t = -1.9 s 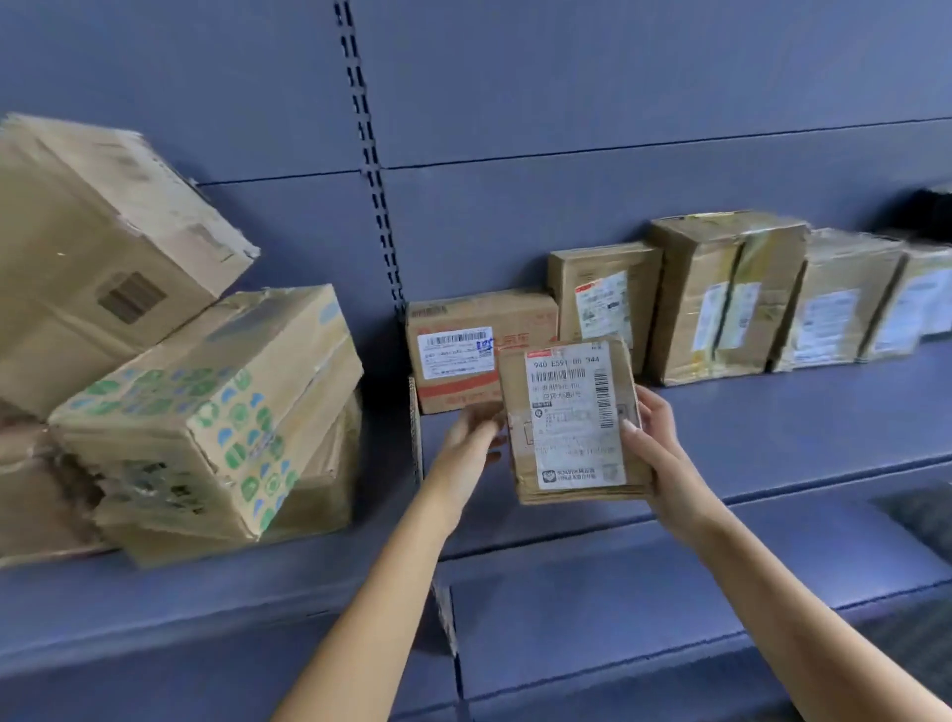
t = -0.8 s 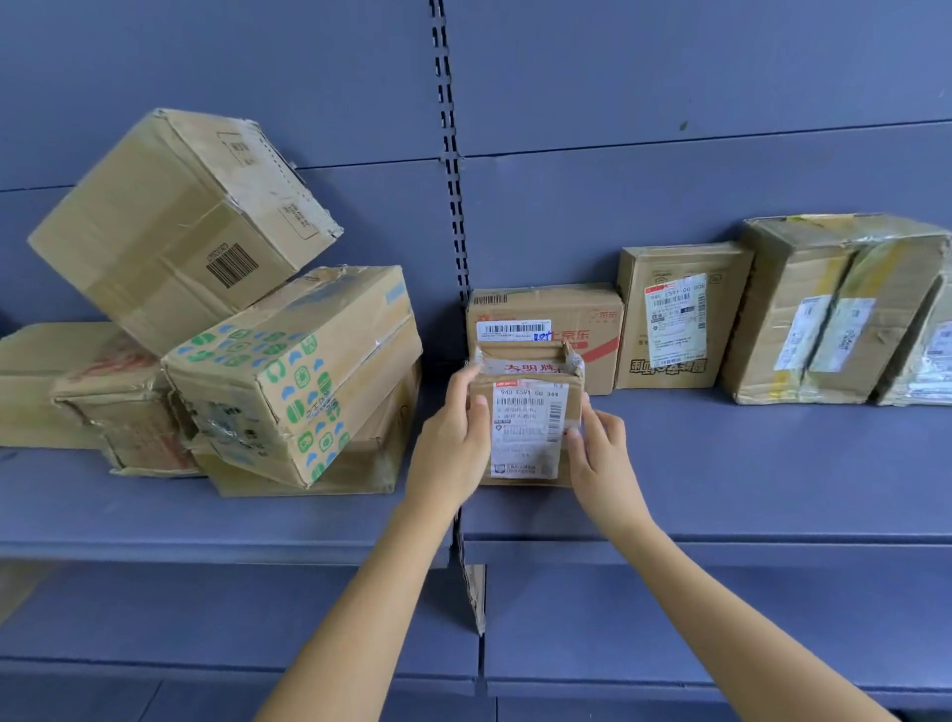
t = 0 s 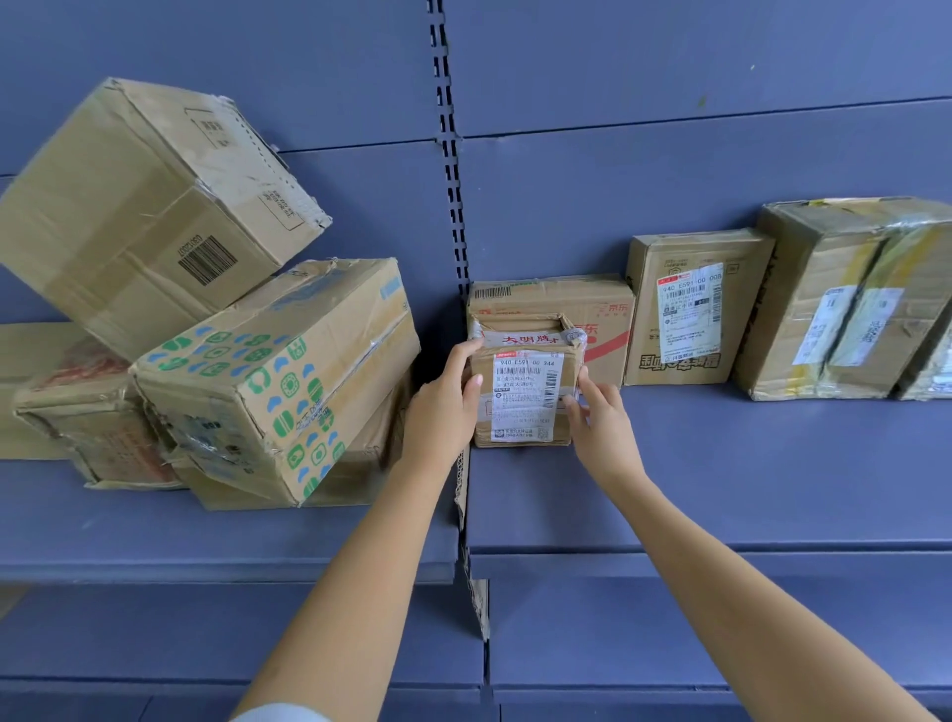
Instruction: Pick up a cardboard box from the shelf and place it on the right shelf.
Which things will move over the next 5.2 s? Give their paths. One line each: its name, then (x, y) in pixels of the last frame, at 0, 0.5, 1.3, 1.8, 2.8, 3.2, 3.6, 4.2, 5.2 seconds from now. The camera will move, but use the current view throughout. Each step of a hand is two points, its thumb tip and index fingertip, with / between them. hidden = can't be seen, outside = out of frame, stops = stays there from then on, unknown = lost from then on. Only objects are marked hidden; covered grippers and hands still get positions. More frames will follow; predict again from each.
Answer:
large cardboard box with barcode and red characters: (156, 213) (156, 213) (156, 213) (156, 213) (156, 213) (163, 224) (159, 227) (169, 225) outside
left hand: (478, 375)/(479, 338) (475, 414)/(464, 338) (150, 632)/(148, 605) outside (119, 404)/outside (186, 350)/(55, 209) (173, 344)/(71, 193) (183, 341)/(96, 209) outside
right hand: (568, 393)/(576, 359) (559, 410)/(589, 374) (225, 631)/(247, 540) (47, 639)/(116, 549) (150, 540)/(165, 507) (146, 532)/(154, 507) (101, 517)/(113, 491) (105, 484)/(106, 461) (38, 370)/(92, 336)

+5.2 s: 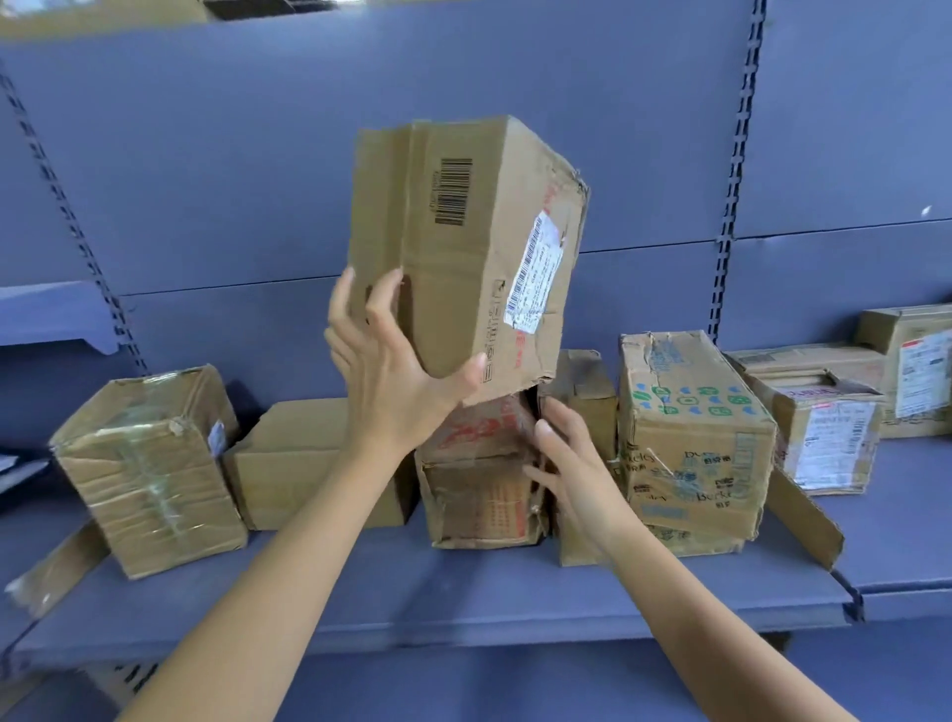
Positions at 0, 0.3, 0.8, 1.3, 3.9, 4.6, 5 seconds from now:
large cardboard box with barcode and red characters: (464, 256) (440, 293) (426, 353) (441, 354) outside outside outside
left hand: (488, 345)/(402, 273) (424, 388)/(355, 332) (426, 473)/(372, 423) (260, 477)/(284, 422) outside outside outside
right hand: (532, 421)/(537, 394) (512, 386)/(518, 362) (529, 389)/(511, 372) (571, 379)/(520, 356) unknown

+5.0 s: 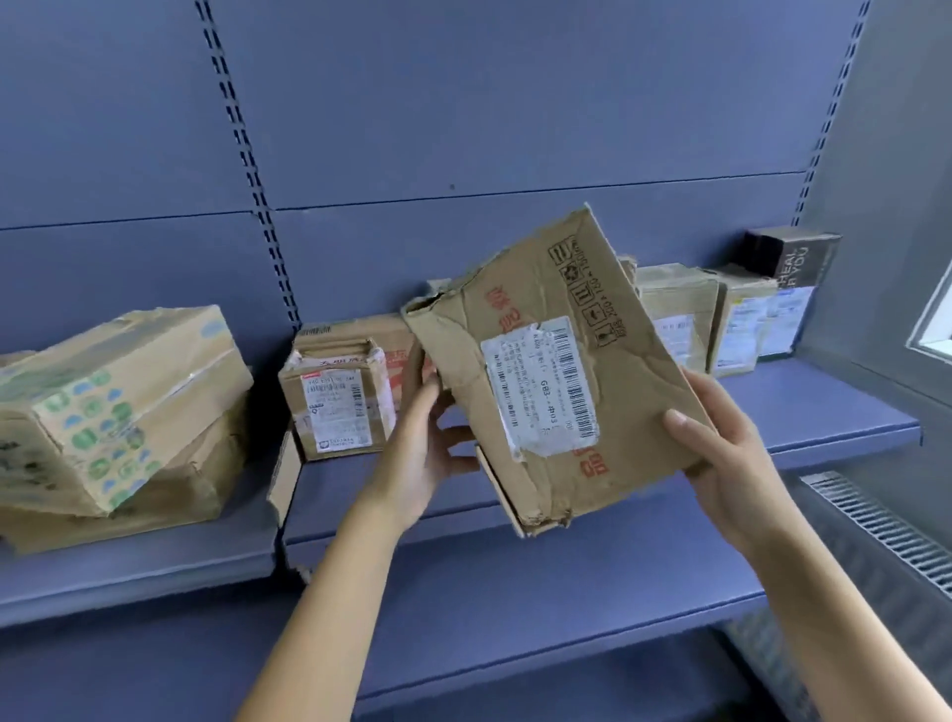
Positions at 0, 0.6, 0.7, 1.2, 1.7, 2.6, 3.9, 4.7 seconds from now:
large cardboard box with barcode and red characters: (553, 372) (534, 432) (529, 439) (505, 436) (492, 421) (467, 390) (456, 381) (456, 381)
left hand: (448, 364)/(483, 359) (452, 467)/(462, 453) (449, 467)/(446, 459) (408, 384)/(401, 355) (422, 362)/(432, 355) (413, 361)/(408, 363) (322, 465)/(300, 428) outside
right hand: (666, 416)/(651, 365) (652, 355)/(651, 338) (632, 365)/(640, 345) (587, 371)/(592, 348) (561, 363)/(562, 344) (527, 361)/(526, 343) (411, 467)/(406, 424) outside

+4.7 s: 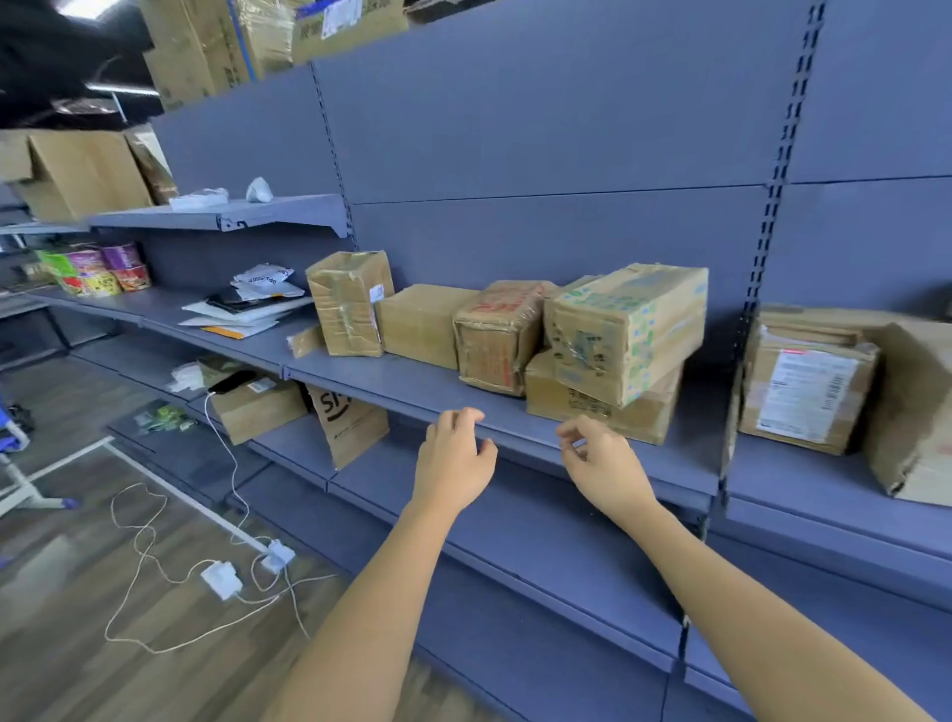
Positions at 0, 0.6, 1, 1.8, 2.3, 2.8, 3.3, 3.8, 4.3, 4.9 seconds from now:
narrow cardboard box with white shipping label: (562, 302) (562, 302) (562, 302) (581, 319) (572, 313) (544, 240) (551, 215) (493, 226) (467, 245) (509, 329)
left hand: (484, 434)/(481, 409) (447, 356)/(446, 339) (507, 295)/(504, 284) (597, 285)/(600, 289) (596, 286)/(590, 271) (513, 243)/(539, 222) (521, 253)/(528, 240) (468, 235)/(474, 231) (432, 210)/(445, 219) (463, 349)/(467, 344)
right hand: (568, 442)/(557, 432) (517, 260)/(516, 257) (555, 239)/(551, 244) (583, 241)/(589, 236) (594, 227)/(605, 228) (568, 206)/(594, 199) (570, 209)/(592, 202) (539, 203)/(552, 206) (503, 246)/(507, 246) (521, 359)/(520, 345)

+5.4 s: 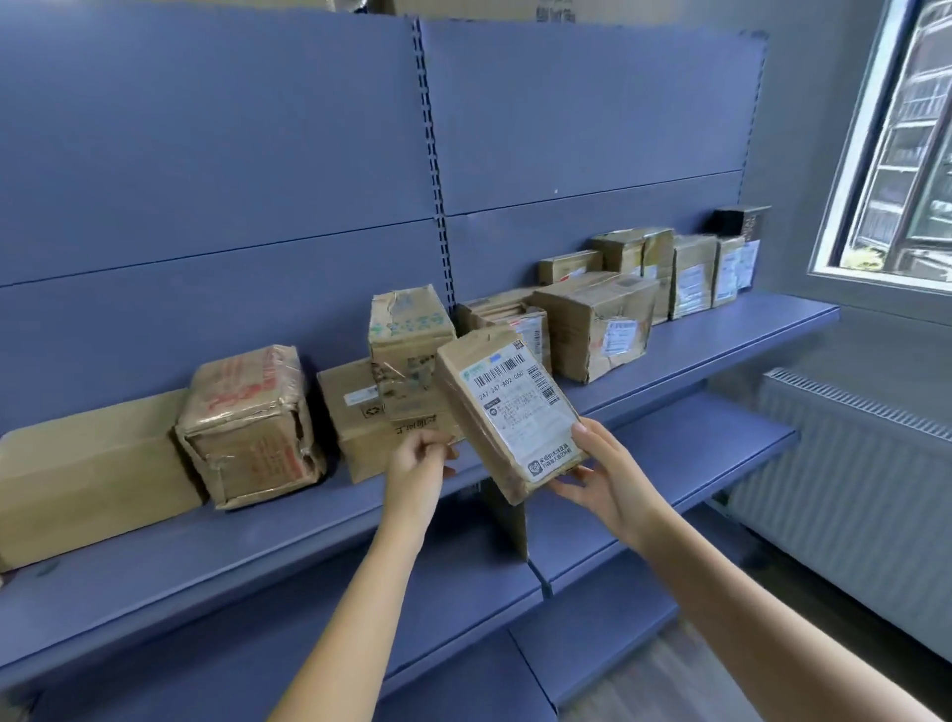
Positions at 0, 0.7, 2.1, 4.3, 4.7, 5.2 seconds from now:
narrow cardboard box with white shipping label: (513, 412) (868, 350) (699, 312) (645, 306) (661, 297) (659, 298)
left hand: (435, 445)/(453, 441) (772, 378)/(797, 378) (664, 319)/(675, 314) (648, 277)/(640, 278) stops
right hand: (571, 430)/(552, 423) (935, 382)/(908, 371) (738, 322)/(717, 311) (664, 331)/(647, 314) (678, 292)/(672, 263) (671, 288)/(659, 282)

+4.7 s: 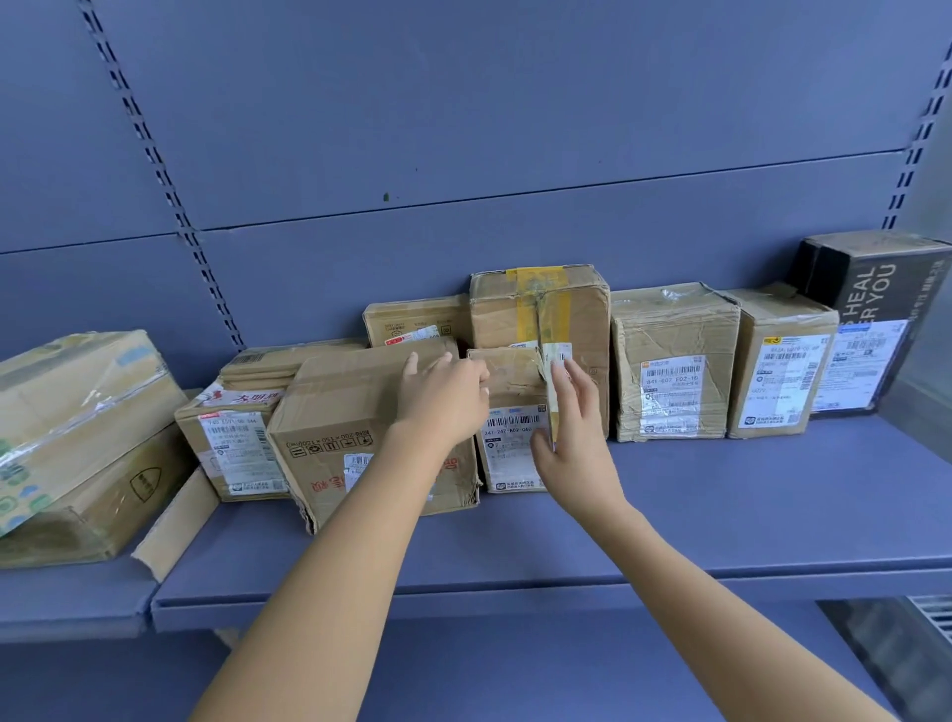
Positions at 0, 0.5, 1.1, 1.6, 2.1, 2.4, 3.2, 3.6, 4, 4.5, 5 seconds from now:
long cardboard box with green and blue pattern: (77, 420) (77, 420) (77, 420) (77, 420) (77, 420) (77, 420) (77, 420) (77, 420) (77, 420) (87, 441) outside
left hand: (480, 381)/(484, 369) (480, 380)/(484, 373) (495, 397)/(472, 336) (420, 394)/(397, 329) (70, 455)/(68, 391) outside outside outside outside outside outside
right hand: (545, 422)/(549, 360) (547, 406)/(516, 391) (545, 415)/(511, 368) (442, 406)/(428, 362) (108, 438)/(102, 394) outside outside outside outside outside outside

